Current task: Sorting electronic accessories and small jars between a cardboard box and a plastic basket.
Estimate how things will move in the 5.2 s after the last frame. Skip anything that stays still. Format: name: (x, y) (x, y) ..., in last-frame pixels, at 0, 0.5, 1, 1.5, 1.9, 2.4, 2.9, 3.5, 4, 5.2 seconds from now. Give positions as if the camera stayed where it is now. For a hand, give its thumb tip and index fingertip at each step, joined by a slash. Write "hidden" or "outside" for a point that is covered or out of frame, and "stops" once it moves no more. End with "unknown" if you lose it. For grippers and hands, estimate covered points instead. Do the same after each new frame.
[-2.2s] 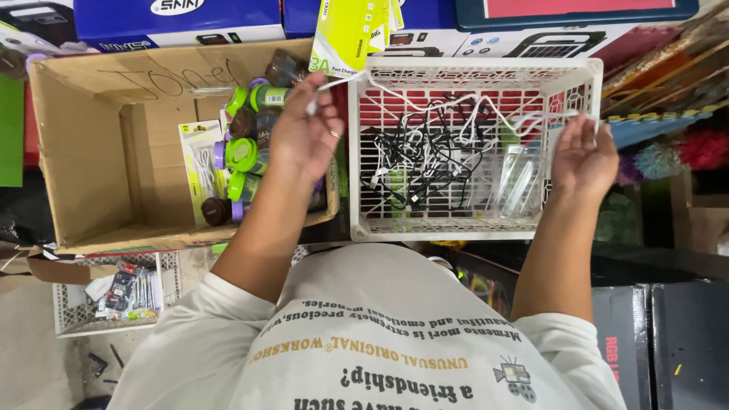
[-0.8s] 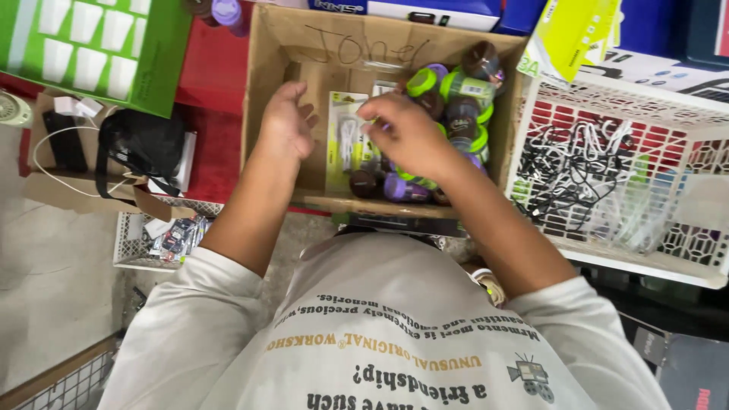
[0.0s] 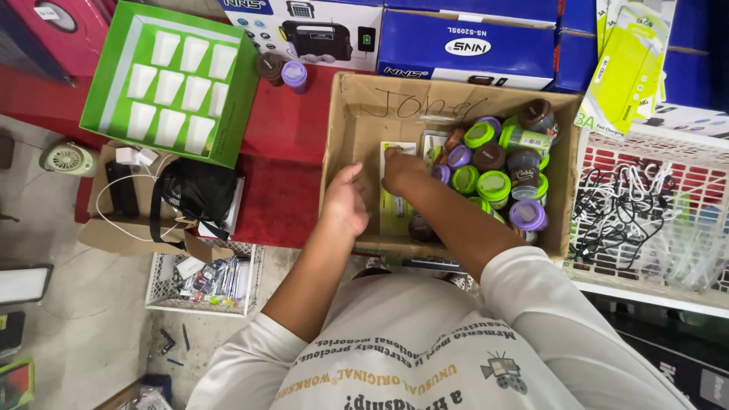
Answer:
yellow-green packaging card: (395, 191) (385, 164) (430, 158) (495, 177) (533, 189) (538, 188) (612, 123) (637, 67) (598, 109) (598, 109)
coiled white cable: (398, 198) (390, 160) (439, 149) (503, 134) (571, 118) (623, 139) (697, 197) (689, 209) (682, 189) (625, 216)
clear plastic blister tray: (398, 200) (392, 165) (441, 152) (510, 135) (588, 115) (631, 146) (708, 202) (717, 209) (725, 203) (716, 272)
left hand: (356, 164)/(359, 167) (378, 165)/(362, 142) (446, 180)/(424, 124) (514, 229)/(489, 150) (509, 273)/(540, 181) (496, 246)/(528, 187) (581, 168)/(585, 151) (625, 105)/(611, 75) (654, 165)/(657, 157) (610, 214)/(611, 206)
right hand: (387, 182)/(396, 158) (385, 161)/(388, 137) (444, 142)/(423, 133) (505, 139)/(487, 124) (573, 127)/(557, 106) (651, 129)/(639, 113) (724, 192)/(717, 173) (711, 201)/(688, 184) (698, 182)/(687, 167) (694, 216)/(701, 199)

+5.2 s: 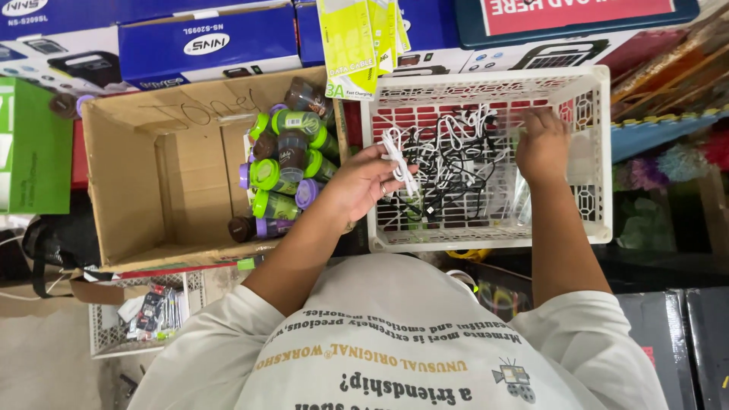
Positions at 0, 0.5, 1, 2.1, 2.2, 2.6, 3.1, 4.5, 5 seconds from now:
coiled white cable: (400, 161) (393, 154) (407, 154) (393, 154) (380, 139) (407, 148) (414, 146) (412, 142) (406, 138)
small white cable tie: (398, 158) (390, 152) (416, 150) (523, 142) (552, 139) (533, 145) (485, 156) (434, 166) (429, 165)
left hand: (393, 161)/(399, 151) (389, 157)/(395, 149) (406, 167)/(408, 145) (389, 154)/(387, 158) (381, 147)/(381, 144) (397, 149)/(406, 144) (407, 149)/(416, 140) (417, 184)/(419, 171) (411, 185)/(412, 170)
right hand: (520, 136)/(520, 116) (424, 149)/(418, 140) (417, 163)/(422, 137) (515, 149)/(512, 142) (545, 150)/(540, 143) (531, 152)/(534, 155) (490, 165)/(489, 161) (443, 167)/(451, 164) (441, 170)/(442, 157)

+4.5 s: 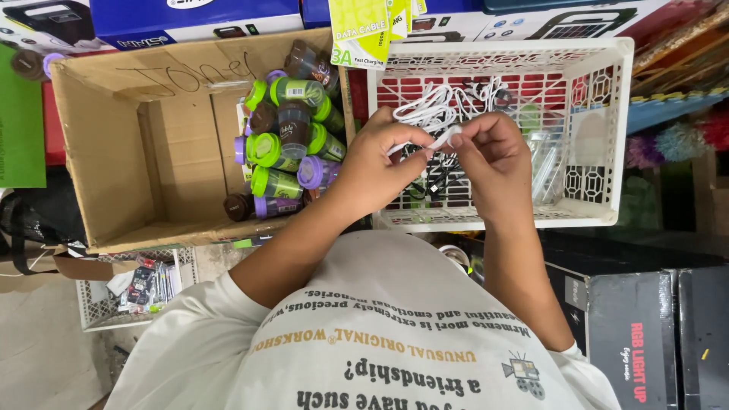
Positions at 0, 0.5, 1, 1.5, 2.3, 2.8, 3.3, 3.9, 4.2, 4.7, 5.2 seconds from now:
coiled white cable: (425, 112) (419, 107) (422, 106) (425, 109) (418, 108) (418, 109) (423, 114) (419, 113) (421, 111) (418, 108) (413, 97)
small white cable tie: (447, 138) (442, 137) (439, 136) (444, 143) (436, 136) (433, 139) (430, 147) (434, 147) (444, 142) (433, 143) (456, 135)
left hand: (428, 157)/(431, 143) (423, 158)/(425, 142) (424, 160)/(425, 144) (430, 158)/(431, 143) (424, 149)/(423, 140) (423, 148)/(420, 142) (424, 148)/(421, 146) (415, 148)/(419, 148) (425, 144)/(427, 144) (421, 144)/(421, 142) (417, 138)/(426, 133)
right hand: (456, 140)/(464, 136) (453, 142)/(455, 129) (439, 141)/(446, 131) (441, 140)/(443, 142) (438, 144)/(445, 139) (437, 145)/(442, 143) (437, 148)/(440, 144) (429, 169)/(433, 145) (430, 157)/(437, 145) (428, 160)/(439, 151) (452, 156)/(464, 149)

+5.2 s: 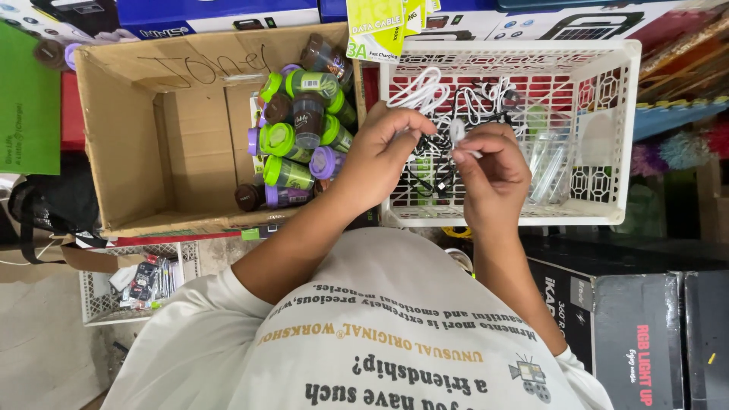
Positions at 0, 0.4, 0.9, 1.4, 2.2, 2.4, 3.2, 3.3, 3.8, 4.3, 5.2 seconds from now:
coiled white cable: (416, 96) (431, 106) (442, 122) (434, 117) (437, 114) (442, 115) (428, 118) (430, 121) (430, 125) (440, 128) (437, 135)
small white cable tie: (458, 134) (456, 147) (454, 148) (440, 146) (439, 141) (440, 143) (441, 162) (440, 156) (436, 159) (439, 161) (431, 166)
left hand: (418, 137)/(427, 132) (418, 150)/(441, 124) (430, 155)/(449, 120) (430, 147)/(429, 126) (435, 162)/(440, 121) (435, 163)/(444, 124) (409, 154)/(427, 126) (412, 157)/(427, 130) (426, 151)/(426, 139) (428, 156)/(436, 128) (429, 152)/(429, 130)
right hand: (454, 155)/(465, 148) (468, 148)/(474, 141) (479, 147)/(476, 139) (449, 159)/(451, 153) (444, 154)/(446, 144) (445, 157)/(445, 150) (451, 156)/(443, 148) (451, 161)/(444, 147) (445, 154)/(445, 147) (454, 151)/(451, 144) (446, 160)/(449, 148)

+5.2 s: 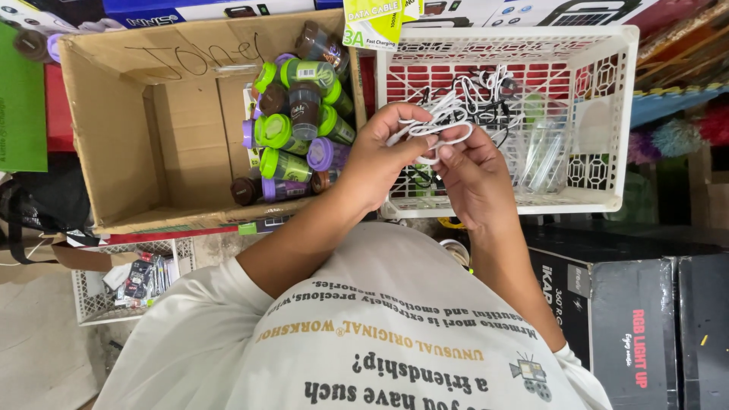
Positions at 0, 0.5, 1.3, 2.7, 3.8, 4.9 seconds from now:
coiled white cable: (436, 124) (440, 129) (433, 126) (426, 116) (451, 125) (469, 107)
small white cable tie: (431, 156) (435, 152) hidden (430, 156) (441, 150) (410, 143)
left hand: (429, 141)/(428, 119) (435, 156)/(436, 126) (434, 153)/(436, 123) (428, 140)/(426, 113) (435, 144)/(444, 128) (418, 149)/(421, 132)
right hand: (446, 149)/(449, 137) (446, 150)/(444, 139) (449, 148)/(459, 123) (439, 159)/(440, 152) (446, 156)/(474, 142) (473, 119)/(476, 91)

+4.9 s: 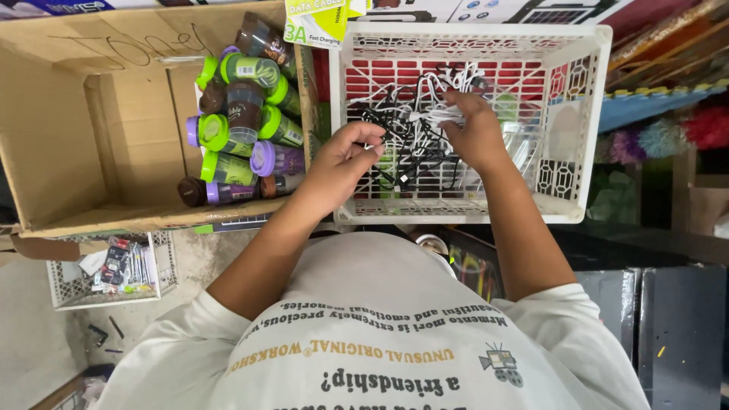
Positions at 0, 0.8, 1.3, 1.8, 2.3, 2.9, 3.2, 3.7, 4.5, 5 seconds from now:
small translucent brown jar: (193, 190) (193, 190) (214, 178) (229, 172) (147, 160) (273, 220) (358, 214) (412, 187) (409, 177) (416, 180)
brown jar lid: (191, 191) (191, 191) (206, 182) (218, 173) (99, 137) (277, 219) (352, 205) (439, 188) (551, 178) (551, 178)
left hand: (378, 155)/(382, 137) (139, 124)/(136, 107) (219, 189)/(212, 164) (223, 192)/(238, 164) (153, 167)/(171, 135) (301, 246)/(309, 234) (377, 232)/(375, 227) (426, 201)/(426, 178) (423, 193)/(415, 154) (412, 201)/(418, 159)
right hand: (443, 125)/(446, 96) (355, 101)/(349, 93) (181, 159)/(167, 144) (185, 162)/(172, 142) (173, 164)/(185, 144) (266, 213)/(288, 219) (363, 191)/(377, 212) (452, 143)/(446, 169) (480, 149)/(478, 144) (424, 161)/(410, 159)

